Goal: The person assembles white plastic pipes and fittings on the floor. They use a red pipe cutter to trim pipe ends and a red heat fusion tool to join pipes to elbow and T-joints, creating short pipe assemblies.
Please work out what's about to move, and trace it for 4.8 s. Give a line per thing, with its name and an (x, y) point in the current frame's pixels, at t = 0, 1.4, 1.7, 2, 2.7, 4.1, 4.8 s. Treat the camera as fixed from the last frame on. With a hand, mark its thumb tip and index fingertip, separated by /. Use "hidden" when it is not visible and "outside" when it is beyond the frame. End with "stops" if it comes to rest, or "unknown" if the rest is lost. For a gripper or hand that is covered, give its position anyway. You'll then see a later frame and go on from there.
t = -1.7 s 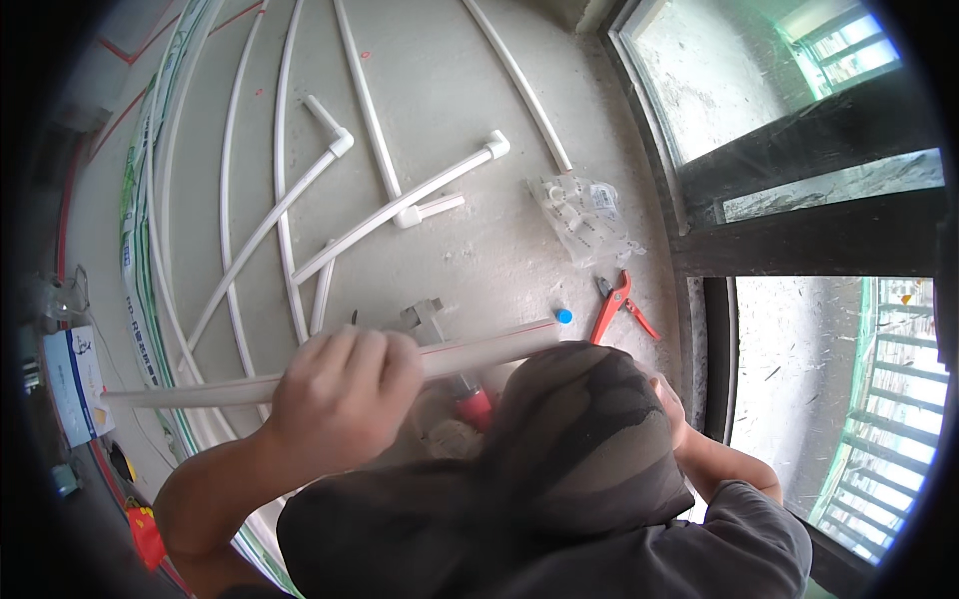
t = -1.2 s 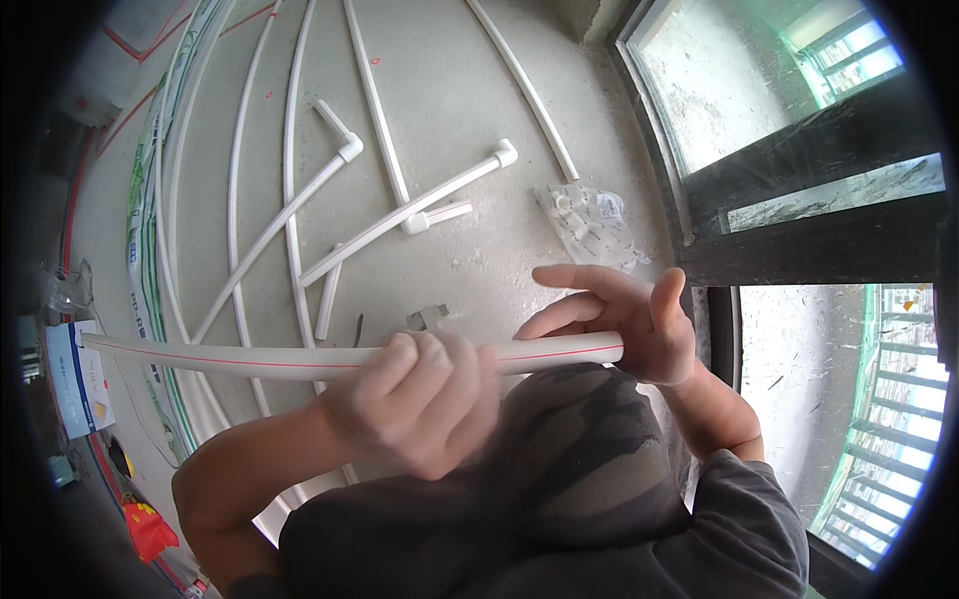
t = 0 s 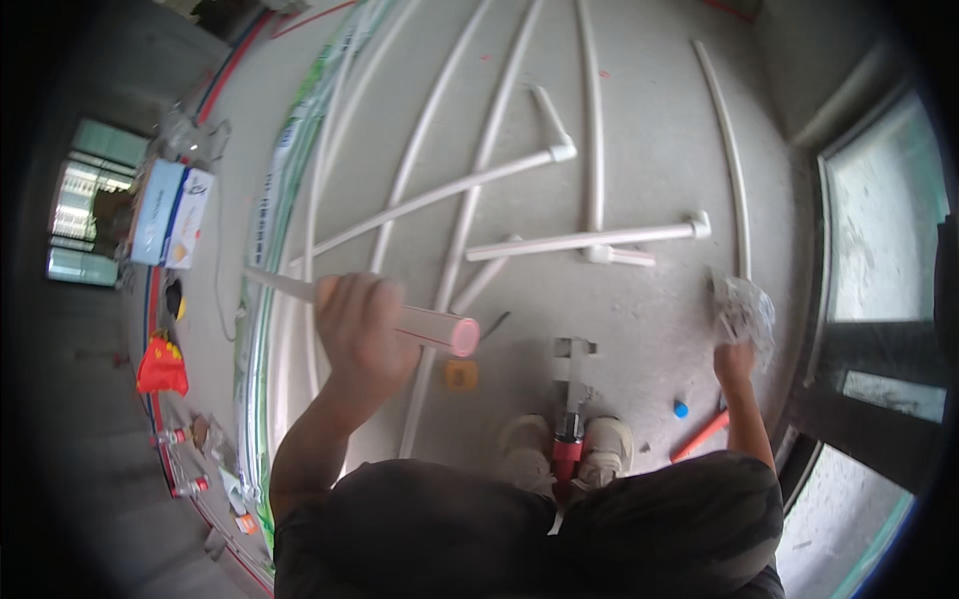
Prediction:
white plastic pipe with red stripe: (337, 302) (246, 343) (340, 373) (395, 346) (418, 250) (509, 240) (502, 230)
white elbow fitting: hidden (745, 367) (665, 356) (651, 366) (623, 387) (654, 409) (649, 386)
left hand: (397, 311)/(395, 299) (305, 316)/(293, 319) (476, 370)/(466, 366) (561, 375)/(550, 369) (526, 369)/(504, 344) (568, 312)/(600, 323) (562, 302)/(638, 258)
right hand: (720, 347)/(721, 357) (759, 367)/(748, 340) (673, 341)/(654, 345) (642, 366)/(633, 361) (621, 391)/(616, 378) (649, 374)/(639, 373) (636, 346)/(633, 312)

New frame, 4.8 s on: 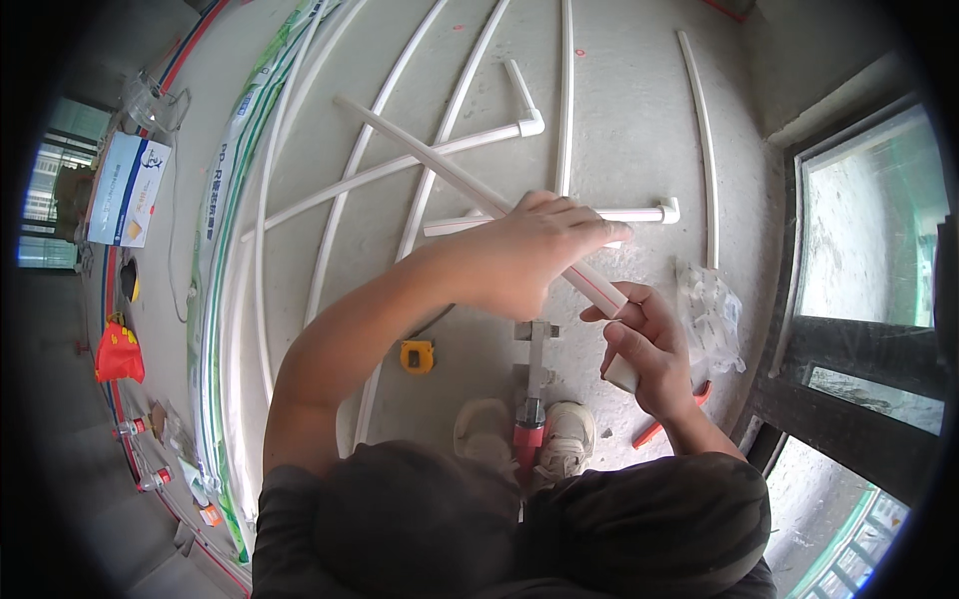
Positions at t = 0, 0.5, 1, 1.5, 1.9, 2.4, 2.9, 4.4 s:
white plastic pipe with red stripe: (472, 190) (486, 200) (383, 326) (377, 320) (367, 386) (360, 369) (364, 390) (369, 393)
white elbow fitting: (622, 368) (633, 360) (596, 374) (578, 374) (601, 373) (571, 385) (595, 398) (606, 408)
left hand: (533, 273)/(619, 233) (586, 304)/(571, 281) (533, 325)/(499, 328) (471, 424)/(532, 362) (466, 469)/(512, 421) (468, 385)/(446, 385) (459, 383)/(440, 385) (457, 375)/(439, 384)
right hand: (611, 326)/(607, 290) (637, 309)/(613, 294) (579, 346)/(588, 301) (579, 369)/(564, 358) (608, 359)/(593, 371) (574, 376)/(561, 389) (591, 385)/(574, 384) (588, 380)/(585, 388)

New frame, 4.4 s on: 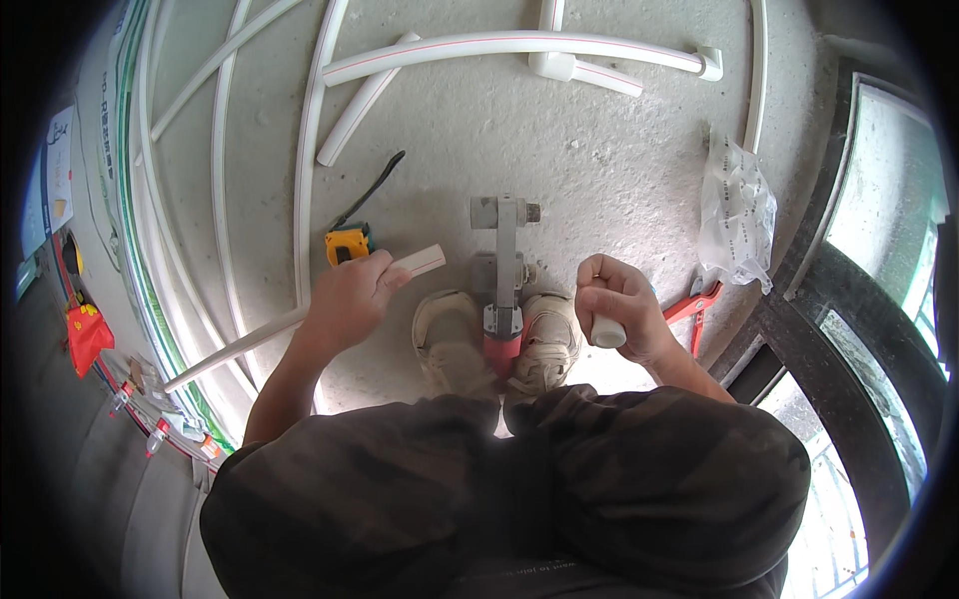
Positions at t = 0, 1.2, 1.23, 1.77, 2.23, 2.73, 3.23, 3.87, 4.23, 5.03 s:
white elbow fitting: (607, 326) hidden hidden hidden hidden (605, 237) (605, 245) (605, 256) (604, 287) hidden
left hand: (405, 271)/(384, 282) (403, 268)/(382, 277) (404, 267)/(383, 277) (409, 265)/(388, 277) (407, 264)/(386, 275) (410, 262)/(388, 274) (406, 264)/(385, 275) (405, 261)/(384, 274) (406, 263)/(385, 276) (385, 265)/(366, 279)
right hand: (584, 285)/(580, 294) (553, 296)/(576, 303) (551, 295)/(577, 300) (560, 225)/(575, 235) (549, 280)/(559, 274) (591, 203)/(588, 208) (545, 276)/(557, 275) (594, 208)/(586, 220) (586, 234)/(580, 255) (659, 321)/(670, 331)

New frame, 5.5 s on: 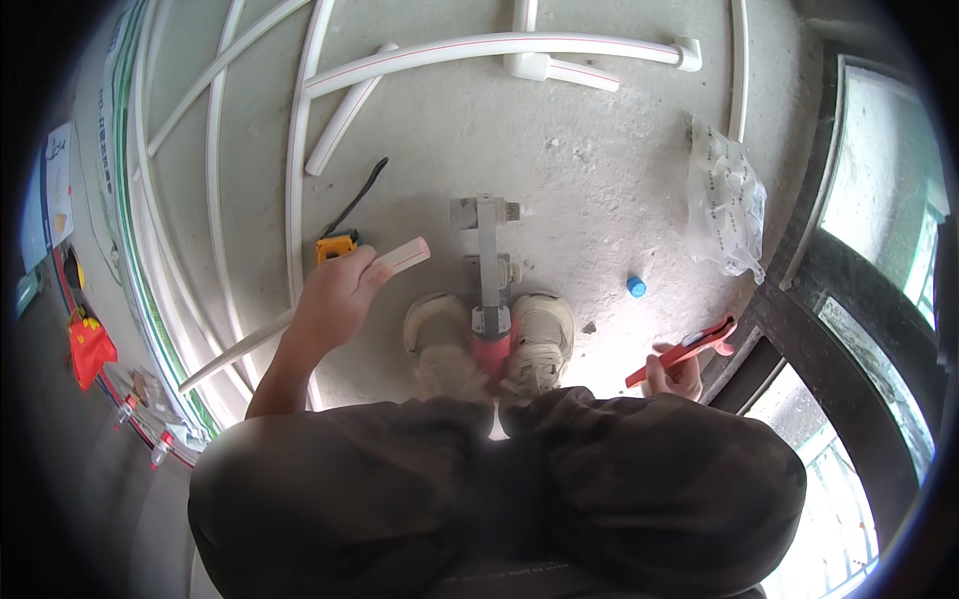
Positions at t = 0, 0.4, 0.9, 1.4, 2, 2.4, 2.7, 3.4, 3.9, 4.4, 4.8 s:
white elbow fitting: hidden hidden (618, 355) (630, 347) (618, 349) (615, 351) (615, 349) (625, 333) (633, 330) (634, 320) (635, 311)
red pipe cutter: (692, 346) (585, 273) (587, 275) (569, 283) (560, 280) (561, 280) (562, 278) (564, 270) stops
right hand: (651, 354)/(657, 353) (581, 328)/(599, 306) (582, 338)/(575, 313) (581, 344)/(576, 323) (568, 341)/(567, 323) (564, 342)/(563, 321) (567, 341)/(560, 320) (570, 322)/(571, 313) (579, 323)/(576, 315) (580, 315)/(578, 310) (579, 305)/(582, 302)

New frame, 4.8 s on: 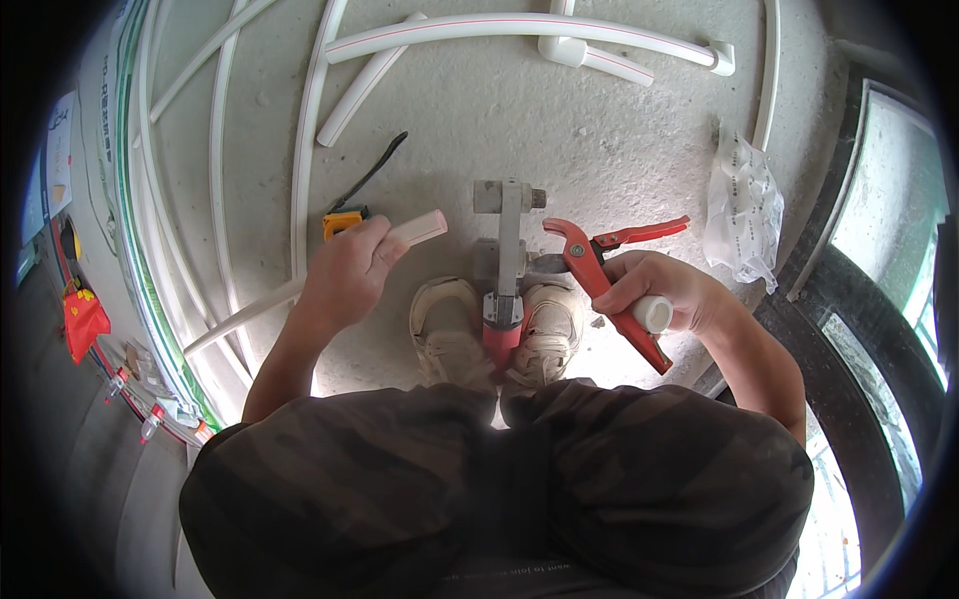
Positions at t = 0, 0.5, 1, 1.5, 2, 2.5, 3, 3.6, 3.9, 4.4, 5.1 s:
white plastic pipe with red stripe: (297, 288) (290, 256) (289, 293) (280, 390) (290, 390) (242, 350) (272, 365) (252, 278) (251, 241) (122, 267) (128, 236)
white elbow fitting: (652, 311) (654, 304) hidden hidden hidden hidden (626, 346) (629, 330) (631, 320) (634, 300) (614, 293)
red pipe cutter: (586, 261) (591, 251) (586, 266) (627, 342) (639, 343) (628, 252) (588, 266) (655, 277) (657, 255) stops
left hand: (402, 241)/(381, 251) (402, 232)/(377, 228) (417, 285)/(405, 250) (407, 402)/(430, 345) (414, 418)/(443, 366) (341, 346)/(334, 323) (356, 344)/(354, 340) (345, 253)/(346, 241) (384, 238)/(387, 230) (218, 229)/(189, 228) (215, 237)/(174, 225)
right hand: (597, 301)/(599, 298) (603, 295)/(600, 289) (566, 345)/(585, 325) (542, 355)/(532, 328) (527, 369)/(531, 340) (585, 322)/(600, 308) (584, 330)/(598, 312) (640, 321)/(653, 324) (647, 297)/(648, 274) (625, 242)/(599, 266) (631, 275)/(597, 265)

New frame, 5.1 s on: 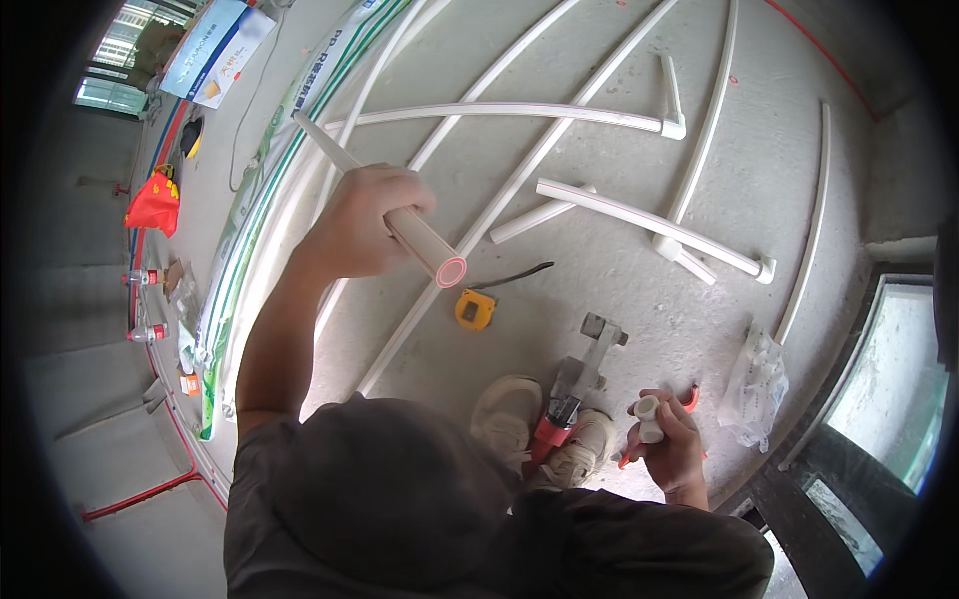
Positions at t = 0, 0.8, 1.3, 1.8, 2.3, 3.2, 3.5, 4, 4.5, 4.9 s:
white plastic pipe with red stripe: (372, 189) (425, 291) (424, 311) (434, 308) (433, 314) (432, 326) stops
white elbow fitting: (649, 418) (622, 404) (609, 395) (604, 402) (601, 406) (599, 413) (592, 415) stops
left hand: (430, 244)/(418, 215) (508, 352)/(493, 334) (518, 365)/(496, 351) (520, 370)/(497, 357) (517, 379)/(499, 365) (518, 395)/(503, 380) stops
right hand: (665, 405)/(642, 397) (622, 400)/(613, 389) (606, 393)/(595, 393) (596, 410)/(597, 402) (594, 415)/(598, 406) (590, 420)/(589, 407) (583, 425)/(589, 409) stops

